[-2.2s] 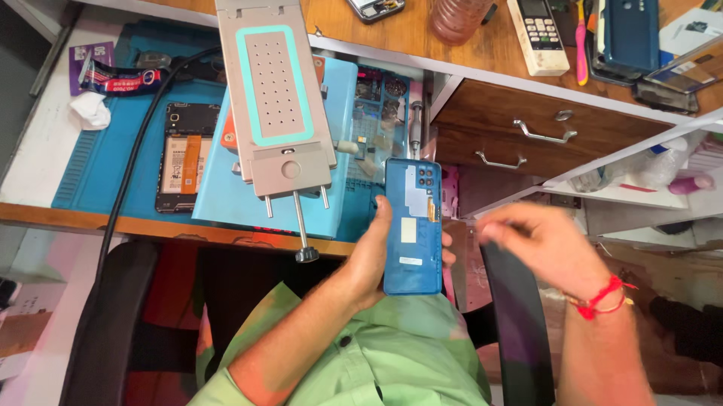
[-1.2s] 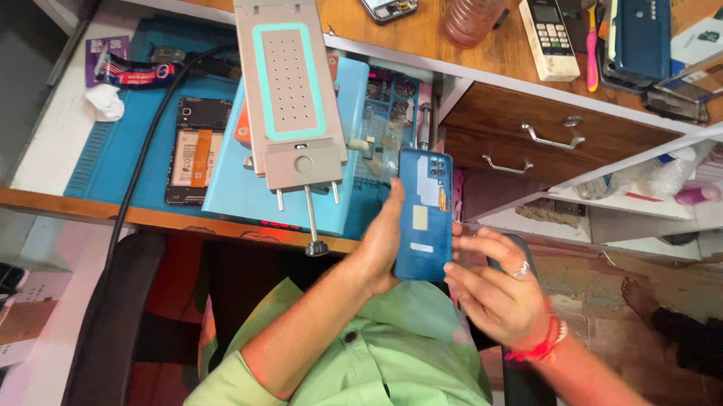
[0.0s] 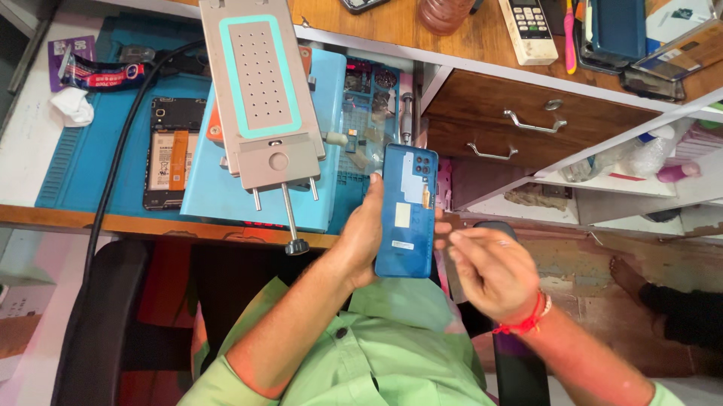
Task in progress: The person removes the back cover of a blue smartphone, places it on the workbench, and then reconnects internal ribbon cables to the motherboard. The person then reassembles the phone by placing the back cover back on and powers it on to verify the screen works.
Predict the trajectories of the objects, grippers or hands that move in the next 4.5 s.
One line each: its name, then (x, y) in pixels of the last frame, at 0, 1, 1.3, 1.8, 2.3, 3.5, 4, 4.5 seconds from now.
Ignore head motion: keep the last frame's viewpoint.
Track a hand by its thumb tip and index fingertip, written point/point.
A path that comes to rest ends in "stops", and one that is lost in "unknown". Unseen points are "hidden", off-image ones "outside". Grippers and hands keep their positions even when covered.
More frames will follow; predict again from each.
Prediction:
blue phone back cover: (407, 211) (411, 222) (476, 360) (398, 282) (435, 229) (409, 222) (408, 222) (401, 219)
opened phone body with exposed battery: (173, 153) (173, 153) (173, 153) (173, 153) (173, 153) (189, 137) (31, 209) (381, 348)
left hand: (373, 174)/(436, 203) (377, 180)/(440, 205) (379, 292)/(470, 326) (388, 276)/(387, 257) (366, 292)/(363, 277) (210, 151)/(160, 140) (28, 157)/outside (382, 348)/(380, 275)
right hand: (455, 247)/(454, 234) (483, 205)/(481, 210) (477, 215)/(474, 215) (465, 309)/(434, 289) (443, 256)/(445, 213) (425, 201)/(429, 179) (446, 195)/(446, 183) (411, 221)/(431, 177)

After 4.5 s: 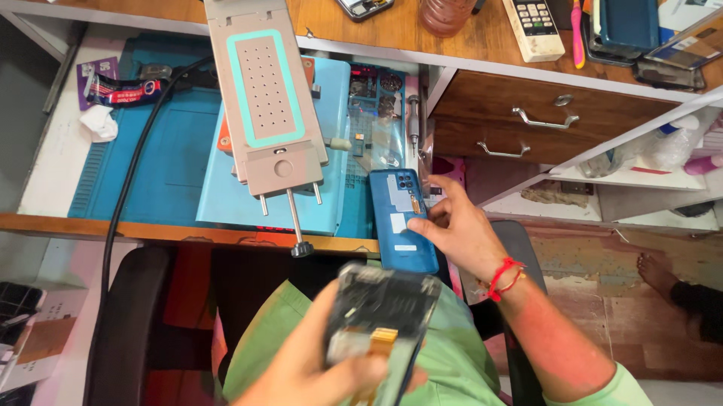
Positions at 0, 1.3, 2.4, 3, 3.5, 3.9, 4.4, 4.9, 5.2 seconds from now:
blue phone back cover: (403, 221) (377, 249) (364, 273) (367, 265) (368, 263) (363, 263) stops
opened phone body with exposed battery: (373, 350) (407, 275) (421, 248) (421, 267) (419, 267) (414, 267) (413, 267) (414, 267) (420, 267)
left hand: (382, 349)/(381, 278) (405, 253)/(400, 259) (352, 249)/(354, 230) (367, 253)/(351, 223) (368, 256)/(375, 228) (381, 248)/(374, 240) (389, 253)/(393, 236) (369, 258)/(374, 238) (344, 264)/(323, 267)
right hand: (414, 223)/(434, 179) (427, 252)/(423, 255) (433, 218)/(432, 203) (433, 240)/(436, 222) (429, 237)/(432, 221) (425, 238)/(429, 220) (424, 236)/(428, 220) (424, 237)/(428, 219) (430, 236)/(433, 219)

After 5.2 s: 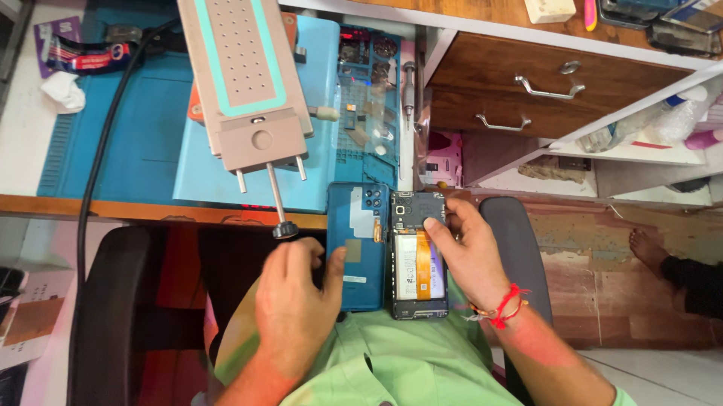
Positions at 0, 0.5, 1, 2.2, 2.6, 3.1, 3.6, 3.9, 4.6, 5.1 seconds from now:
blue phone back cover: (357, 247) (372, 259) (413, 249) (379, 106) (374, 102) (370, 84) stops
opened phone body with exposed battery: (419, 255) (434, 265) (482, 267) (406, 111) (399, 108) (395, 95) stops
blue and grey screen separator machine: (253, 92) (253, 92) (253, 92) (253, 92) (253, 92) (286, 79) (266, 62) (257, 56) (176, 74) (167, 93)
left hand: (340, 252)/(317, 255) (349, 255)/(334, 260) (399, 244)/(384, 255) (322, 256)/(317, 257) (187, 179)/(201, 206) (210, 78)/(238, 80) (214, 83)/(232, 60) (210, 83)/(225, 58) (108, 92)/(141, 89) (116, 104)/(134, 103)
right hand: (430, 223)/(433, 205) (448, 232)/(442, 221) (491, 219)/(462, 218) (405, 78)/(428, 64) (394, 87)/(424, 64) (353, 152)/(369, 129) (326, 151)/(356, 107) (318, 153)/(349, 106) (234, 136)/(277, 95) (234, 158)/(269, 111)

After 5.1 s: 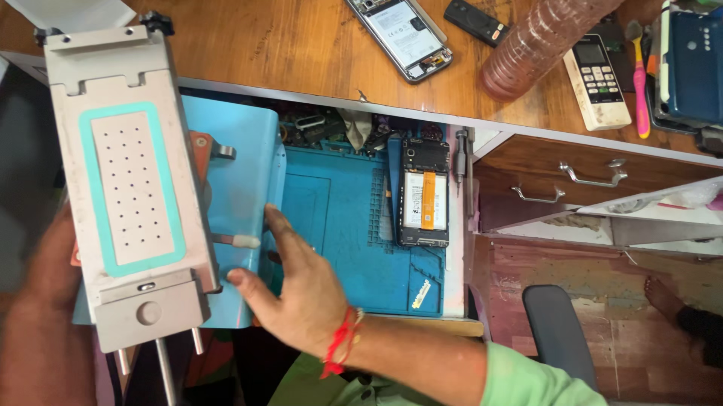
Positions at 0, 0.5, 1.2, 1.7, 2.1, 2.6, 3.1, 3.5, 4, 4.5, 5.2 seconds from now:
blue phone back cover: (395, 186) (395, 186) (396, 198) (379, 204) (400, 209) (324, 242) (303, 245) (296, 244) stops
opened phone body with exposed battery: (425, 193) (421, 197) (426, 199) (400, 219) (466, 206) (416, 232) (367, 237) (354, 226) stops
blue and grey screen separator machine: (158, 214) (140, 213) stops
left hand: (110, 194)/(130, 186) (117, 262)/(116, 250) (379, 222)/(372, 221) (356, 231)/(359, 230) (379, 203)/(368, 209) (298, 241)/(293, 251) (279, 266)/(267, 238) (303, 237)/(299, 233) (310, 232)/(310, 218) (311, 234)/(313, 216) (286, 238)/(299, 226)
right hand: (234, 275)/(274, 209) (401, 227)/(449, 166) (437, 200)/(442, 188) (416, 218)/(414, 203) (485, 206)/(479, 193) (432, 229)/(427, 214) (381, 237)/(388, 207) (368, 221)/(374, 192) (360, 221)/(368, 198) (340, 241)/(336, 217) (321, 232)/(319, 215)

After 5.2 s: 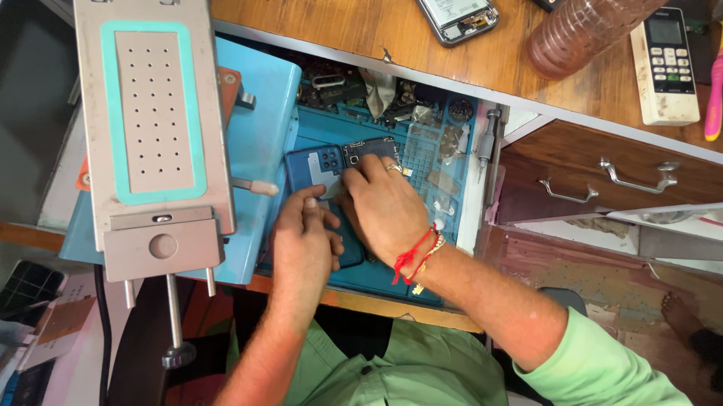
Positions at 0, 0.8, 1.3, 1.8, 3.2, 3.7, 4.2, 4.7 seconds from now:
left hand: (313, 201)/(326, 191) (333, 209)/(343, 184) (334, 210)/(346, 183) (342, 225)/(352, 184) (345, 194)/(339, 193) (345, 195)/(340, 193) (339, 206)/(343, 196) (343, 219)/(347, 200)
right hand: (349, 200)/(349, 182) (357, 193)/(363, 179) (360, 194)/(368, 192) (371, 197)/(364, 177) (358, 190)/(345, 171) (355, 185)/(346, 177) (362, 182)/(358, 171) (370, 185)/(368, 173)

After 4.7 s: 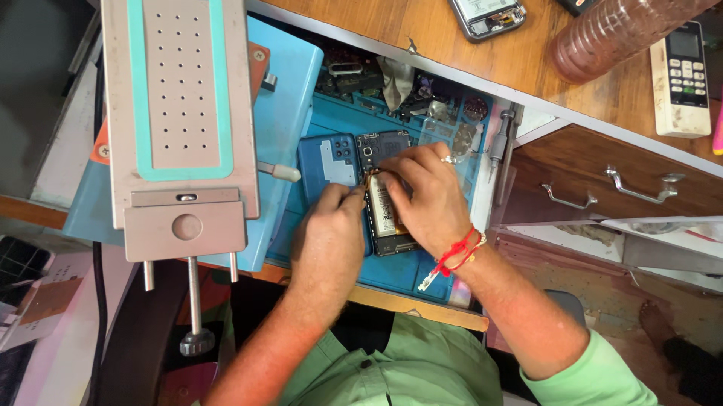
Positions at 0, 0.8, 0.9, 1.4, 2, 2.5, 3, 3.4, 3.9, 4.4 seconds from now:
left hand: (354, 211)/(360, 192) (359, 213)/(362, 192) (360, 210)/(362, 194) (361, 211)/(363, 191) (366, 207)/(363, 199) (366, 207)/(364, 193) (367, 207)/(364, 197) (368, 207)/(363, 199) stops
right hand: (385, 178)/(383, 165) (379, 184)/(374, 168) (384, 187)/(373, 167) (400, 175)/(379, 164) (396, 176)/(373, 167) (403, 171)/(372, 161) (405, 174)/(385, 165) (377, 192)/(374, 167) (377, 181)/(379, 162) (378, 182)/(377, 162)

